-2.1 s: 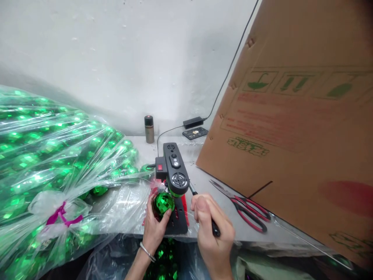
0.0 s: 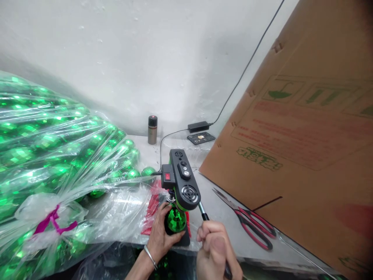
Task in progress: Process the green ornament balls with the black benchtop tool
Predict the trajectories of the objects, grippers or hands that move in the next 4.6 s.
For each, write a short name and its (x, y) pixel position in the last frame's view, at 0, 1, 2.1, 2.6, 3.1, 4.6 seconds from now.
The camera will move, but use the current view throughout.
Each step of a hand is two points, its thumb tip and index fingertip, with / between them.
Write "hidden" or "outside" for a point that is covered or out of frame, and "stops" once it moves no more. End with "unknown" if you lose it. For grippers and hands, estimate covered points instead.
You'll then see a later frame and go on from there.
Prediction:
green faceted ornament ball: (176, 220) (176, 219) (166, 252) hidden hidden hidden
green faceted ornament ball: hidden hidden hidden hidden (113, 193) (174, 217)
black-handled drill press lever: (215, 243) (213, 245) (220, 241) hidden hidden (221, 239)
left hand: (178, 230)/(171, 208) (178, 229)/(171, 207) (166, 256)/(165, 241) (110, 186)/(111, 183) (121, 195)/(112, 187) (180, 224)/(171, 202)
right hand: (216, 234)/(202, 256) (218, 236)/(200, 256) (215, 223)/(206, 248) unknown

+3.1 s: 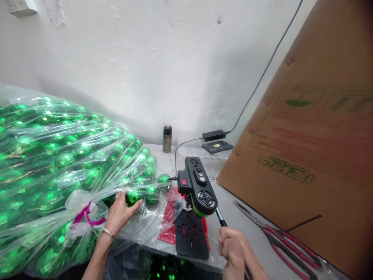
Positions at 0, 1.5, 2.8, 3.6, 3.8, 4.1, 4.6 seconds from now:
green faceted ornament ball: (132, 197) (191, 228) stops
black-handled drill press lever: hidden (241, 246) (237, 253) stops
left hand: (139, 199)/(132, 191) (198, 236)/(188, 211) stops

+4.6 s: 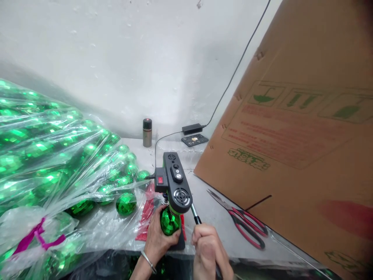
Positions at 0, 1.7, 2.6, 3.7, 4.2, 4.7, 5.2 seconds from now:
green faceted ornament ball: (170, 221) (146, 272) hidden hidden hidden hidden hidden
green faceted ornament ball: (126, 205) (126, 205) (155, 222) (171, 223) stops
black-handled drill press lever: (207, 247) (205, 239) (214, 238) (212, 242) (212, 244) (208, 247) (209, 248)
left hand: (175, 230)/(165, 207) (144, 261)/(142, 242) (160, 227)/(149, 208) (175, 233)/(167, 209) stops
right hand: (204, 237)/(194, 255) (204, 228)/(196, 256) (207, 219)/(199, 245) (206, 225)/(198, 250) (205, 226)/(195, 251) (206, 235)/(195, 258) (207, 238)/(194, 256)

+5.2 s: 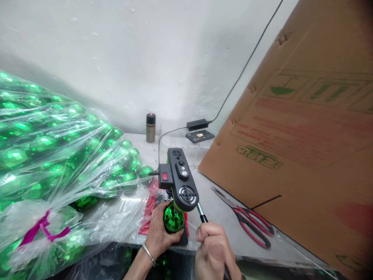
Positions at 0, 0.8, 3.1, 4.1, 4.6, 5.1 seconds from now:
green faceted ornament ball: hidden hidden (114, 196) (165, 212) (172, 216) (173, 217)
black-handled drill press lever: (216, 248) (212, 243) (214, 242) (220, 237) (218, 241) (214, 245)
left hand: (177, 228)/(169, 204) (178, 226)/(169, 202) (120, 197)/(109, 186) (170, 218)/(157, 199) (178, 226)/(167, 203) (177, 226)/(166, 204)
right hand: (214, 238)/(199, 254) (207, 239)/(196, 250) (210, 226)/(200, 244) (210, 219)/(206, 246) (210, 227)/(203, 250) (207, 236)/(198, 251)

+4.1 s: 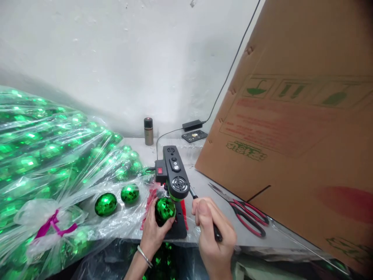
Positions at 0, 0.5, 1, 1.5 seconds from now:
green faceted ornament ball: (166, 210) (172, 213) stops
black-handled drill press lever: (207, 217) (206, 222) (206, 229) (204, 229)
left hand: (170, 215)/(158, 198) (178, 222)/(167, 202) stops
right hand: (199, 203)/(195, 226) (200, 212)/(194, 230) (199, 222)/(192, 236) (196, 220)/(192, 234)

